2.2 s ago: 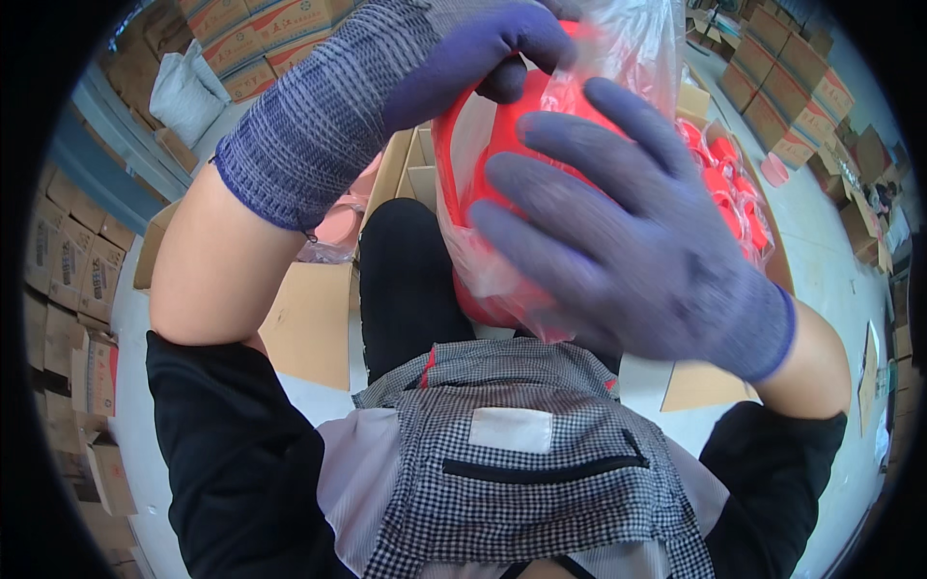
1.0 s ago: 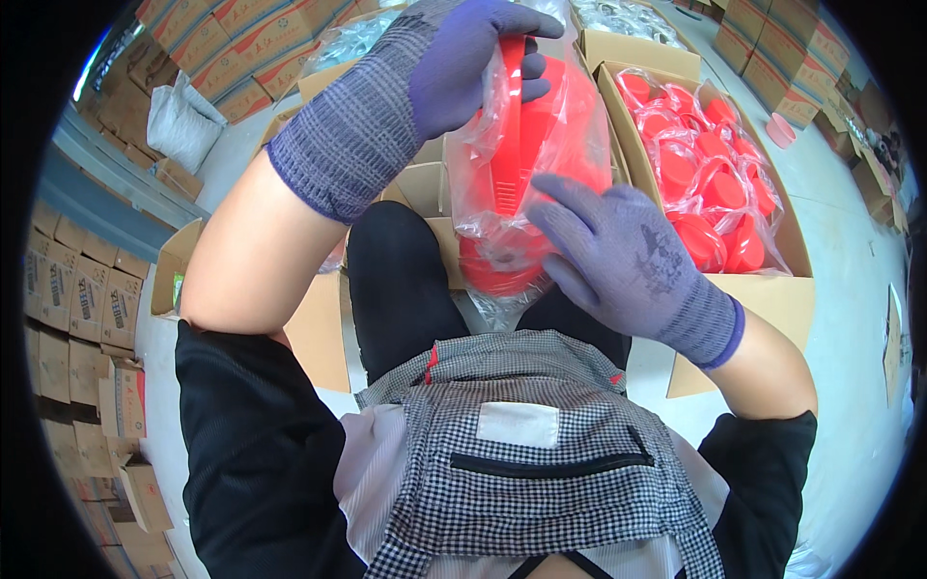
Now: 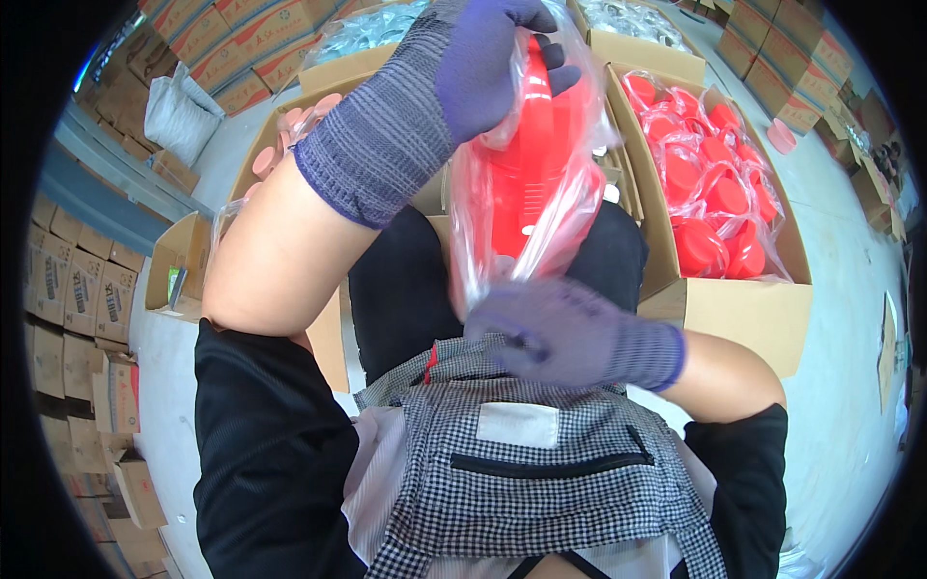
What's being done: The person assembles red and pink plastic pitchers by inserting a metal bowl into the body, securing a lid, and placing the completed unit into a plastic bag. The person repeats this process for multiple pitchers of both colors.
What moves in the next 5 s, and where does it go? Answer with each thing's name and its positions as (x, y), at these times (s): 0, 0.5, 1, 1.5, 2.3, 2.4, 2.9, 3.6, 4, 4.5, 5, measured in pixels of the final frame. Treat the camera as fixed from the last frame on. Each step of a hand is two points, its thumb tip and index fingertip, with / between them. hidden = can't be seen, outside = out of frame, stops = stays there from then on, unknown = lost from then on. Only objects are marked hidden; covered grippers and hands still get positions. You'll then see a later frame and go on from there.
red plastic pitcher: (533, 181) (576, 231) (677, 76) (853, 202) (816, 191) (827, 204) (783, 189) (783, 255) (779, 246) stops
clear plastic bag: (529, 195) (589, 201) (700, 75) (850, 202) (819, 184) (829, 201) (788, 174) (787, 249) (781, 244) stops
left hand: (542, 40)/(564, 31) (558, 203)/(580, 144) unknown
right hand: (505, 346)/(495, 330) (567, 127)/(568, 111) (730, 222)/(739, 217) (772, 251)/(769, 236) (743, 226)/(768, 233) (745, 226)/(773, 239) (735, 224)/(749, 226) (728, 228)/(734, 228) (741, 238)/(742, 236) (663, 208)/(668, 184) (538, 218)/(545, 208)

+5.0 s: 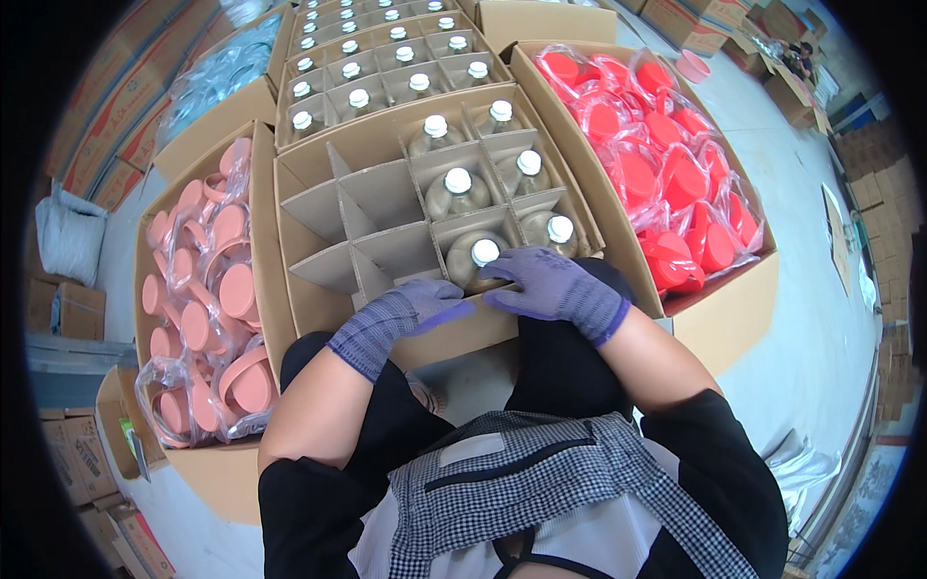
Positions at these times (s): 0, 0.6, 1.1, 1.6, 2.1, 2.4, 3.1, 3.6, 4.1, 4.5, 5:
pink plastic pitcher: (239, 294) (239, 294) (239, 294) (239, 294) (243, 298) (133, 331) (472, 474) (590, 395) (476, 335) (465, 341) (466, 293)
pink lid with black center: hidden hidden hidden hidden hidden hidden hidden hidden hidden (462, 293) (444, 261)
left hand: (472, 310)/(456, 303) (477, 301)/(466, 297) (480, 286)/(469, 283) (255, 233)/(238, 214) (221, 264)/(212, 257) (84, 232)/(78, 227) outside/(426, 69) (445, 282)/(473, 250) (254, 226)/(293, 193) (359, 189)/(392, 218) (522, 316)/(524, 245)
right hand: (491, 301)/(492, 276) (492, 293)/(490, 272) (369, 546)/(307, 544) (445, 441)/(389, 409) (511, 335)/(498, 305) (484, 340)/(456, 299) (613, 490)/(508, 376) (684, 486)/(748, 388) (587, 477)/(607, 416) (531, 471)/(495, 450) (504, 193)/(483, 142)

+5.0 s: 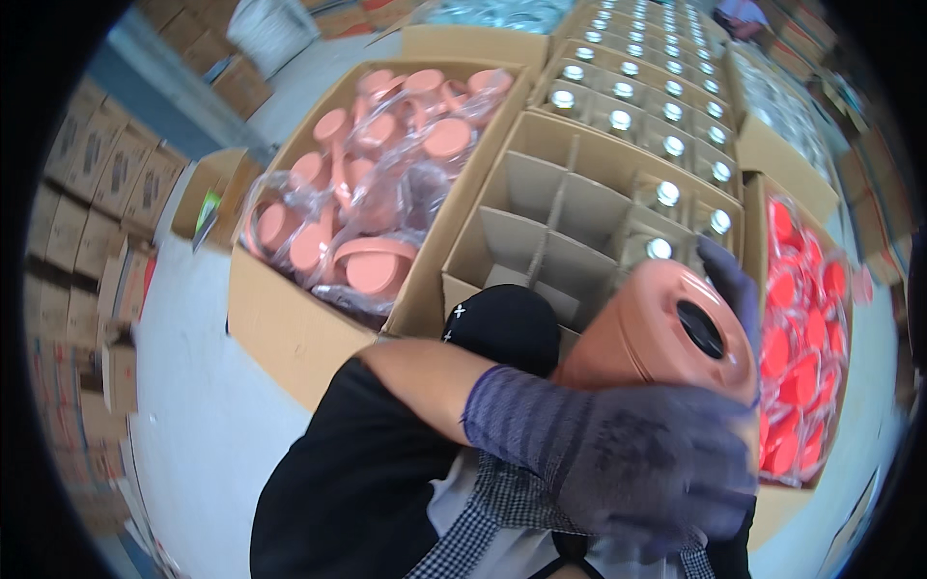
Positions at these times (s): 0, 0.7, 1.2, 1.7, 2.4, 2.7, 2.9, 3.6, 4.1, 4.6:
pink plastic pitcher: (637, 347) (637, 407) (632, 388) (632, 388) (632, 388) (632, 388) (632, 388) (599, 433) (600, 430) (596, 422)
pink lid with black center: (695, 327) (718, 348) (720, 205) (717, 204) (565, 225) (618, 263) (618, 263) (618, 263) (618, 263) (580, 218)
shiny silver flask liner: (652, 253) hidden hidden hidden (653, 249) (708, 207) (699, 203) (649, 322) (616, 359) (624, 366)
left hand: (700, 399)/(728, 353) (667, 362)/(695, 286) (688, 211)/(685, 194) (685, 234)/(683, 182) (560, 188)/(547, 169) (668, 170)/(684, 167) (689, 83)/(713, 106) (621, 383)/(666, 235) (603, 379)/(692, 313) (625, 367)/(706, 336)
right hand: (716, 300)/(726, 251) (769, 338)/(765, 280) (678, 227)/(704, 167) (705, 194)/(688, 174) (662, 243)/(685, 217) (744, 294)/(752, 216) (735, 380)/(713, 345) (706, 422)/(717, 300) (697, 456)/(705, 382) (763, 345)/(735, 305)

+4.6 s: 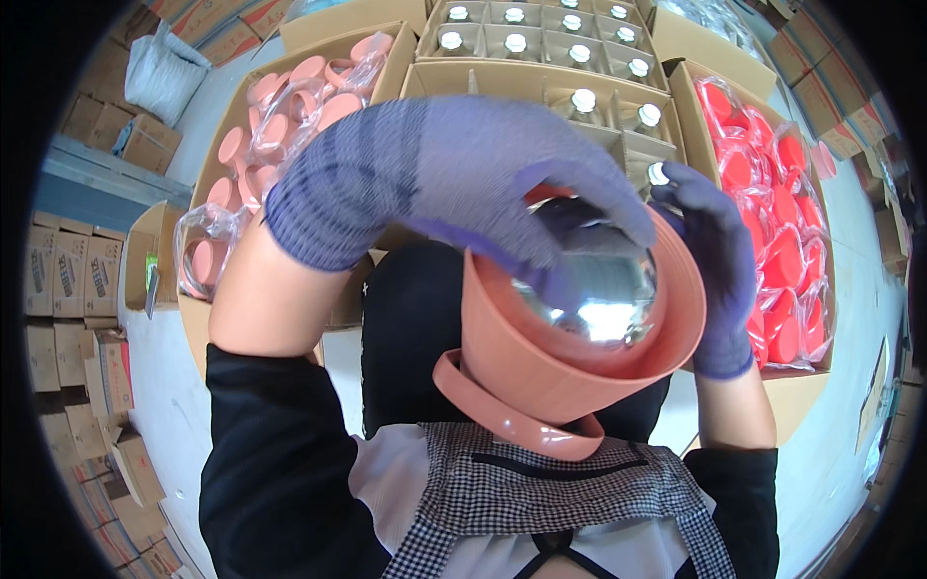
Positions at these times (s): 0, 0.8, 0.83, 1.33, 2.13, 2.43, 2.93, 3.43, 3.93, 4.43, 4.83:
pink plastic pitcher: (558, 362) (533, 361) (533, 361) (533, 361) (544, 300) (529, 346) (550, 327) (576, 370) (544, 335) (564, 385) (559, 376)
pink lid with black center: (477, 144) (465, 132) (467, 123) (602, 231) (575, 184) (565, 209) (580, 202) (643, 274) (571, 246) (598, 453) (583, 453)
shiny silver flask liner: (582, 289) (538, 287) (538, 287) hidden hidden hidden hidden hidden hidden hidden hidden
left hand: (557, 292)/(651, 229) (422, 107)/(432, 110) (433, 101)/(446, 103) (485, 380)/(589, 207) (536, 130)/(542, 78) (466, 165)/(500, 104) (515, 181)/(553, 107) (615, 327)/(640, 219) (523, 325)/(554, 274) (614, 263)/(648, 284) (635, 319)/(661, 340)
right hand: (731, 226)/(682, 188) (461, 142)/(461, 123) (463, 126)/(465, 112) (733, 165)/(711, 98) (679, 192)/(628, 160) (697, 266)/(652, 209) (704, 212)/(658, 151) (691, 195)/(640, 158) (673, 208)/(602, 212) (666, 419)/(633, 371) (674, 436)/(670, 385)

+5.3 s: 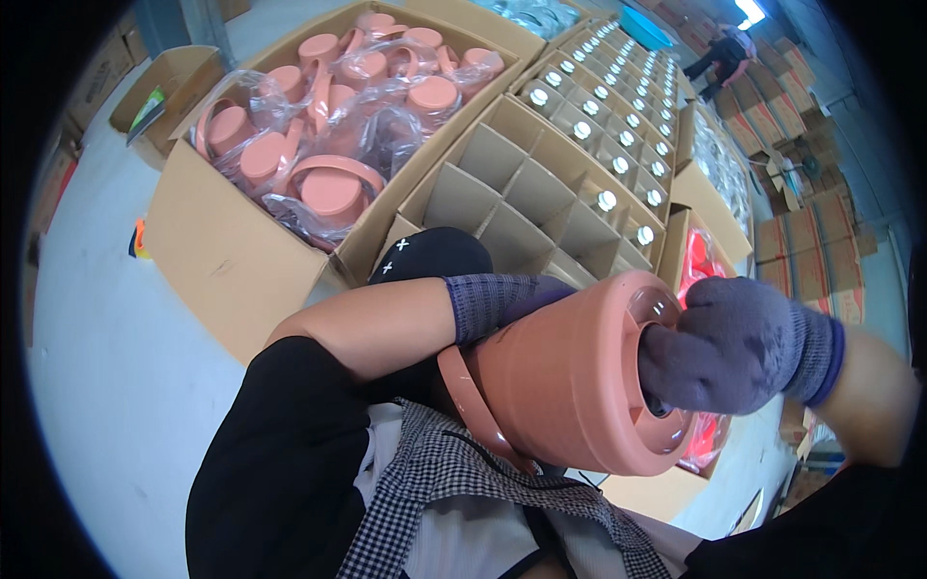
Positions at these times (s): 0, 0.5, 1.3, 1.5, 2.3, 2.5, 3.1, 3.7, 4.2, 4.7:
pink plastic pitcher: (558, 379) (568, 370) (538, 368) (538, 368) (531, 342) (557, 329) (624, 531) (637, 528) (480, 305) (445, 284)
pink lid with black center: (649, 371) (660, 352) (620, 316) (620, 316) (610, 286) (650, 250) hidden hidden hidden hidden
clear plastic bag: (380, 133) (378, 124) (541, 149) (566, 157) (642, 347) (637, 312) (590, 299) outside (455, 248) (426, 265)
red plastic pitcher: (675, 353) (675, 353) (675, 353) (675, 353) (675, 353) (675, 353) (675, 353) (675, 353) (675, 353) (655, 348)
clear plastic bag: (678, 347) (678, 347) (678, 347) (678, 347) (678, 347) (678, 347) (678, 347) (678, 347) (678, 347) (651, 345)
left hand: (609, 337)/(618, 351) (466, 136)/(453, 120) (525, 165)/(530, 143) (512, 213)/(535, 184) (397, 430)/(413, 423) (492, 397)/(505, 371) (568, 383)/(589, 368) (614, 495)/(621, 425) (346, 105)/(400, 20) (358, 96)/(349, 52)
right hand: (670, 370)/(659, 358) (645, 347)/(648, 340) (637, 229)/(618, 212) (661, 280)/(640, 267) (532, 430)/(532, 408) (568, 401)/(559, 387) (590, 410)/(593, 374) (755, 498)/(771, 460) (704, 376)/(721, 354) (675, 336)/(682, 321)

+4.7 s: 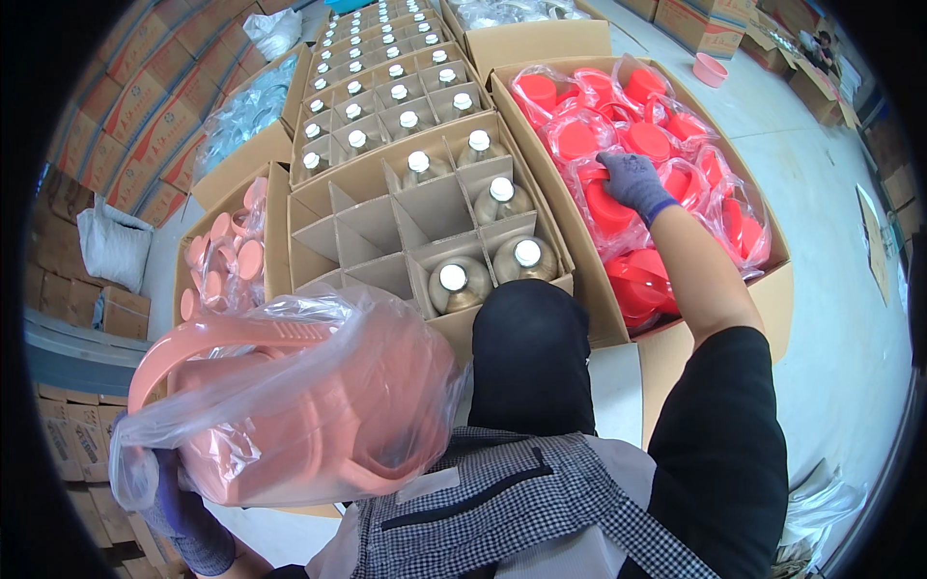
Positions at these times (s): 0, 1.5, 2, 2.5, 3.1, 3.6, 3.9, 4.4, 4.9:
pink plastic pitcher: (304, 405) (666, 160) (612, 200) (582, 241) stops
clear plastic bag: (304, 394) (673, 153) (612, 189) (584, 236) stops
red plastic pitcher: (608, 203) hidden hidden (706, 127) (489, 359) (509, 420) (484, 463) (493, 432) (528, 419)
clear plastic bag: (604, 203) hidden hidden (655, 117) (317, 220) stops
left hand: (154, 427)/(142, 409) (601, 36)/(582, 23) (591, 180)/(585, 169) (428, 121)/(440, 124) (405, 235)/(459, 229) (416, 373)/(470, 333) (452, 376)/(474, 330) (499, 386)/(500, 351) (388, 405)/(374, 366)

